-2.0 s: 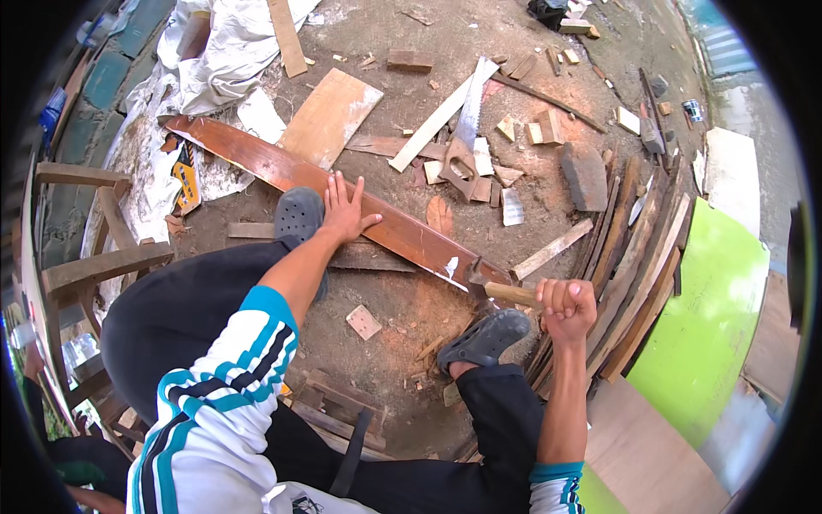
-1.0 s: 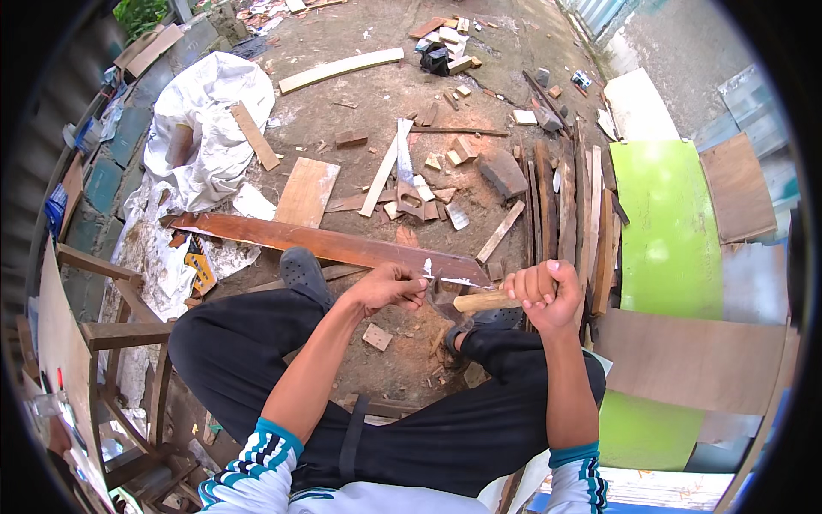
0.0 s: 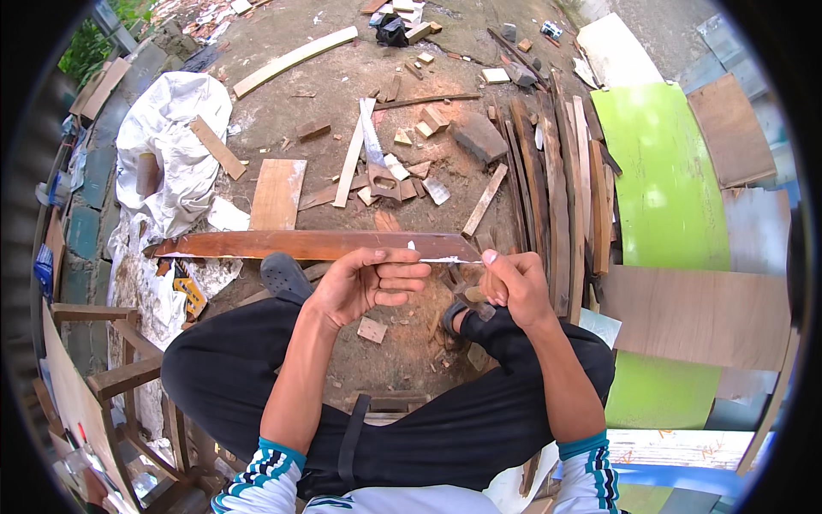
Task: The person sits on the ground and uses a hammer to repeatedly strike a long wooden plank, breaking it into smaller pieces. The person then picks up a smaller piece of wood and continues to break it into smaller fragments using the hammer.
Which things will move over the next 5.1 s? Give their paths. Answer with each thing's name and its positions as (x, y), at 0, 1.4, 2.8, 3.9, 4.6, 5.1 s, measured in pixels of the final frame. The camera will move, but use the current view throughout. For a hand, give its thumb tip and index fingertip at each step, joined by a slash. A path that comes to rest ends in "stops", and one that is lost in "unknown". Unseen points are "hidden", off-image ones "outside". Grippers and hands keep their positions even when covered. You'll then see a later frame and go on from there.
claw hammer with wooden handle: (480, 294) (475, 289) (465, 277) (451, 293) (395, 250) (395, 245)
long wooden plank, varnished red-brown on one side: (316, 244) (324, 246) (397, 233) (389, 254) (365, 257) (365, 256)
left hand: (383, 249)/(414, 256) (333, 260)/(316, 233) (404, 243)/(397, 223) (383, 274)/(360, 242) (372, 275)/(357, 249) unknown
right hand: (489, 253)/(504, 300) (477, 283)/(495, 314) (480, 274)/(496, 304) (478, 233)/(484, 266) (403, 192)/(399, 208) (409, 179)/(405, 194)

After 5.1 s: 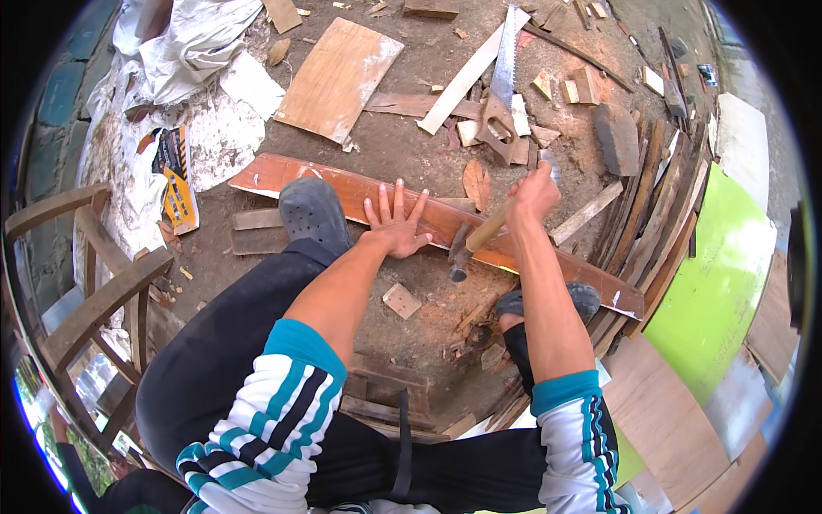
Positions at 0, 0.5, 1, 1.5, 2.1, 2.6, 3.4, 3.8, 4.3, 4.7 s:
claw hammer with wooden handle: (485, 231) (518, 237) (483, 258) (475, 258) (473, 258) (481, 259) (445, 299) (514, 271) (496, 269) (491, 274)
right hand: (544, 159)/(530, 176) (571, 188)/(560, 221) (510, 222)/(507, 240) (501, 203)/(497, 224) (495, 209)/(492, 227) (522, 222)/(519, 238) (433, 307)/(438, 316) (505, 276)/(501, 290) (478, 273)/(477, 285) (479, 276)/(479, 287)

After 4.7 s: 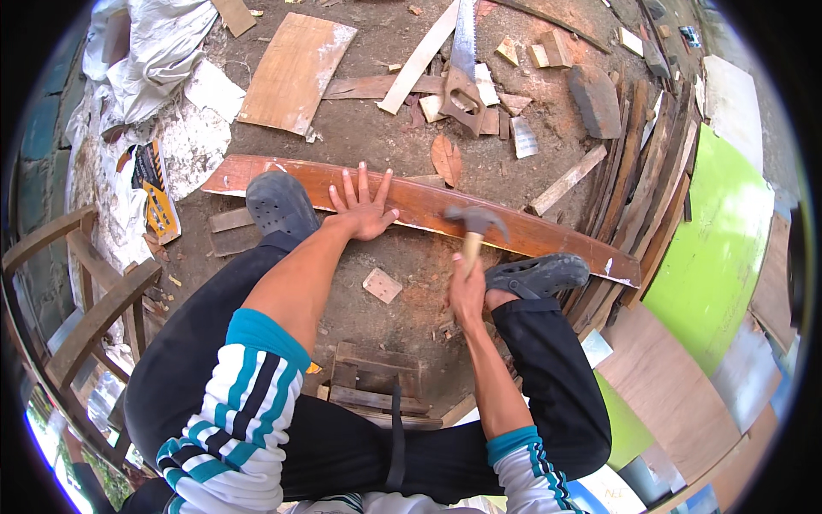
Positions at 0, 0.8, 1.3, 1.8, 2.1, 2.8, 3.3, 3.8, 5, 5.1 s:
claw hammer with wooden handle: (470, 249) (478, 250) (445, 242) (459, 252) (437, 260) (415, 250) (403, 258) (427, 253) (455, 252) (472, 258)
long wooden plank, varnished red-brown on one side: (419, 206) (420, 206) (420, 203) (421, 203) (421, 204) (432, 205) (438, 209) (429, 205) (424, 208) (431, 204)
right hand: (457, 253)/(460, 263) (461, 252)/(460, 265) (439, 253)/(446, 265) (443, 262)/(448, 270) (430, 270)/(443, 261) (415, 267)/(426, 254) (413, 271)/(422, 259) (431, 266)/(435, 263) (438, 272)/(440, 283) (459, 281)/(461, 291)

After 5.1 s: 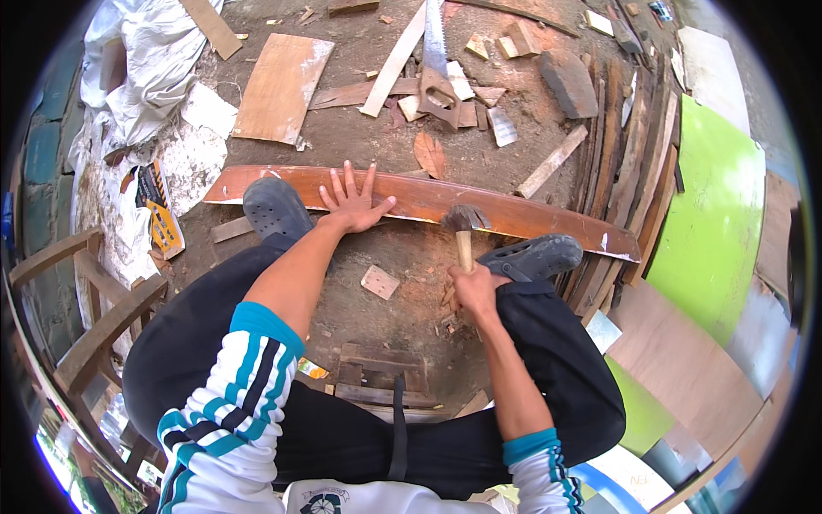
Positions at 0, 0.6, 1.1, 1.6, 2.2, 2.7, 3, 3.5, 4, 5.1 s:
claw hammer with wooden handle: (464, 247) (534, 321) (509, 316) (497, 306) (443, 156) (446, 195) (453, 156) (451, 159) (445, 190) (438, 192)
long wooden plank, varnished red-brown on one side: (419, 199) (438, 203) (436, 191) (428, 188) (418, 187) (409, 187) stops
left hand: (399, 202)/(371, 168) (367, 206)/(358, 177) (361, 203)/(361, 190) (390, 204)/(360, 153) unknown
right hand: (452, 269)/(457, 280) (517, 338)/(525, 345) (496, 332)/(508, 338) (486, 325)/(501, 334) (440, 175)/(456, 193) (445, 193)/(457, 212) (448, 172)/(456, 200) (440, 174)/(451, 202) (442, 192)/(455, 220) (445, 192)/(456, 225)

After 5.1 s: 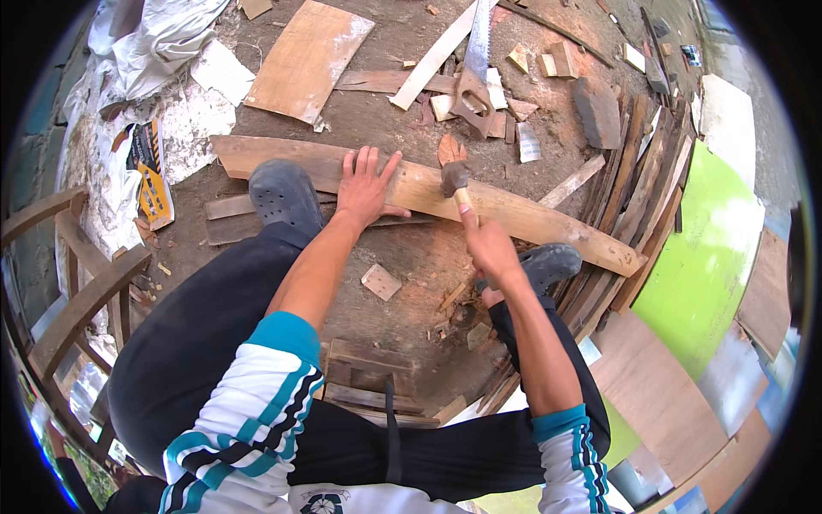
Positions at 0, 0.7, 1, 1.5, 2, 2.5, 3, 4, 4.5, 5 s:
claw hammer with wooden handle: (462, 202) (482, 188) (471, 180) (484, 175) (467, 205) (547, 322) (534, 337) (517, 338) (516, 299) (472, 190)
long wooden plank, varnished red-brown on one side: (426, 189) (432, 189) (428, 189) (433, 190) (445, 191) (453, 194) (469, 180) (471, 181) (450, 175) (429, 169)
left hand: (409, 214)/(398, 152) (409, 214)/(398, 149) (405, 214)/(393, 151) (408, 213)/(398, 151) (409, 214)/(401, 151) (403, 206)/(402, 151) (422, 151)/(386, 145) (444, 196)/(446, 174) unknown
right hand: (471, 204)/(474, 238) (476, 201)/(478, 230) (475, 191)/(471, 227) (481, 191)/(477, 222) (470, 198)/(474, 228) (547, 336)/(550, 363) (533, 348)/(529, 374) (511, 353)/(519, 370) (504, 314)/(515, 326) (463, 199)/(467, 221)

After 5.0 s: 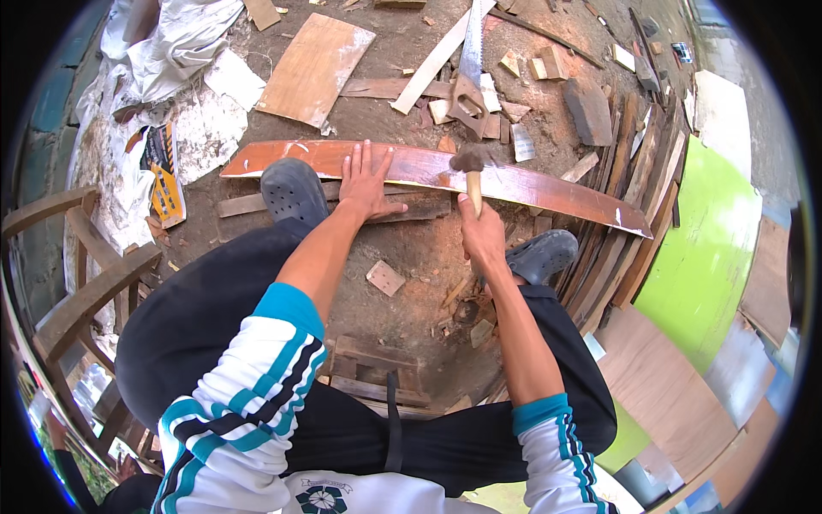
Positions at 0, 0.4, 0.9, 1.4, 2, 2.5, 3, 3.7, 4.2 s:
claw hammer with wooden handle: (474, 188) (493, 182) (572, 326) (554, 311) (524, 236) (493, 173) (518, 203) (513, 390) (491, 383)
long wooden plank, varnished red-brown on one side: (434, 168) (446, 167) (466, 175) (466, 179) (449, 173) (447, 170) (469, 176) (481, 190) (481, 190)
left hand: (406, 210)/(392, 149) (413, 209)/(399, 149) (420, 183)/(409, 145) (404, 196)/(404, 185) (405, 191)/(383, 141) (400, 200)/(386, 144) (403, 200)/(394, 142) (388, 256)/(374, 218) (388, 243)/(368, 218)
right hand: (465, 195)/(470, 217) (486, 193)/(491, 219) (568, 342)/(578, 358) (550, 329)/(557, 344) (516, 252)/(521, 264) (479, 180)/(474, 195) (514, 212)/(510, 242) (496, 400)/(494, 407) (478, 397)/(481, 402)

